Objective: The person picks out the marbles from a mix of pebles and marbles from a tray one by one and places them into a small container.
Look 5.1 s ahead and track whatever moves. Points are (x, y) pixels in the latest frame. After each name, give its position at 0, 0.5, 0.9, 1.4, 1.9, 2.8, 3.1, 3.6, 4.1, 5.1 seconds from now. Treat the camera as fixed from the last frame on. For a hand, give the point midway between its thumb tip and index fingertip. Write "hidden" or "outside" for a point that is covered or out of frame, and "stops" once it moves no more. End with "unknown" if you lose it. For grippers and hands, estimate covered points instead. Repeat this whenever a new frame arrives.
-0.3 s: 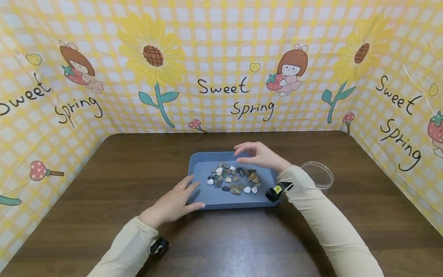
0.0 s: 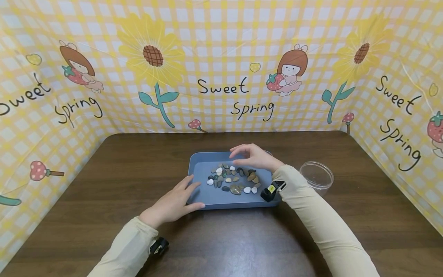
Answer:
green glass marble: (224, 175) (224, 175) (224, 175) (223, 175) (223, 175) (223, 173) (223, 170) (226, 165) (230, 163) (241, 160)
right hand: (224, 160) (219, 166) (217, 171) (216, 174) (216, 174) (216, 172) (216, 169) (219, 164) (223, 163) (234, 161)

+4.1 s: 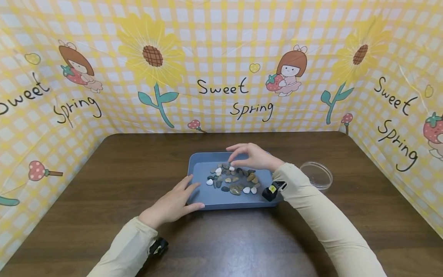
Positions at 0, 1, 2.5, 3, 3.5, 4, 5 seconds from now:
green glass marble: (230, 163) (241, 160) (268, 159) (279, 159) (289, 158) (299, 158) (309, 163)
right hand: (223, 163) (234, 161) (260, 159) (271, 158) (281, 158) (292, 157) (301, 163)

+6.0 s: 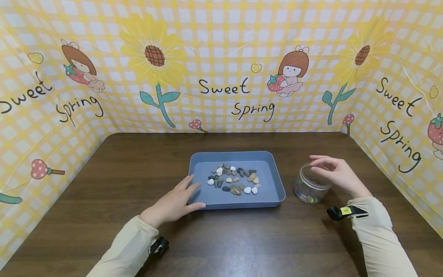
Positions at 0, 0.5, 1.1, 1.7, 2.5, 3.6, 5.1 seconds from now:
right hand: (302, 166) (302, 160) (278, 154) (244, 154) (224, 162) (217, 169) (217, 172)

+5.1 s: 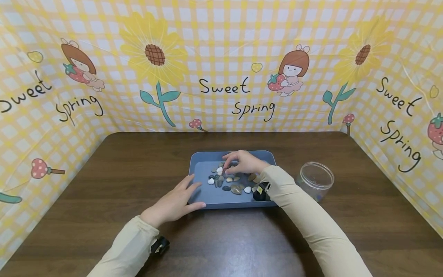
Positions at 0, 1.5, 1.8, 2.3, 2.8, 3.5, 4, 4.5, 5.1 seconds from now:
dark glass marble: (224, 172) (239, 162) (243, 162) (250, 162) (260, 164) (277, 161) (293, 162) (305, 164) (308, 170)
right hand: (218, 171) (232, 164) (236, 163) (244, 163) (252, 166) (269, 163) (286, 163) (298, 164) (300, 170)

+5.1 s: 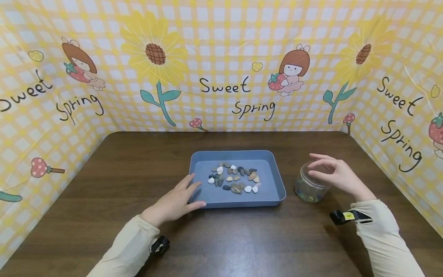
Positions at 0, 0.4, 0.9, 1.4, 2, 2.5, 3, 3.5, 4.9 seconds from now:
right hand: (300, 170) (297, 173) (297, 171) (279, 158) (247, 154) (230, 155) (219, 160) (212, 167) (209, 175)

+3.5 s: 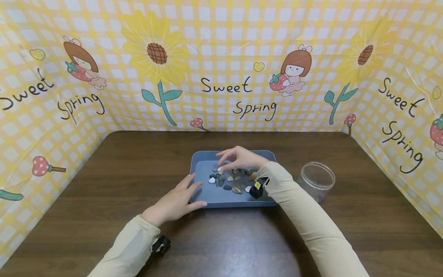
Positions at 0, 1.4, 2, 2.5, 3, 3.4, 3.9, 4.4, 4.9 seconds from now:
teal glass marble: (217, 176) (217, 176) (220, 170) (224, 166) (230, 164) (235, 164) (243, 163) (253, 162) (266, 161)
right hand: (213, 167) (210, 175) (214, 170) (218, 167) (223, 164) (229, 164) (236, 163) (244, 163) (258, 162)

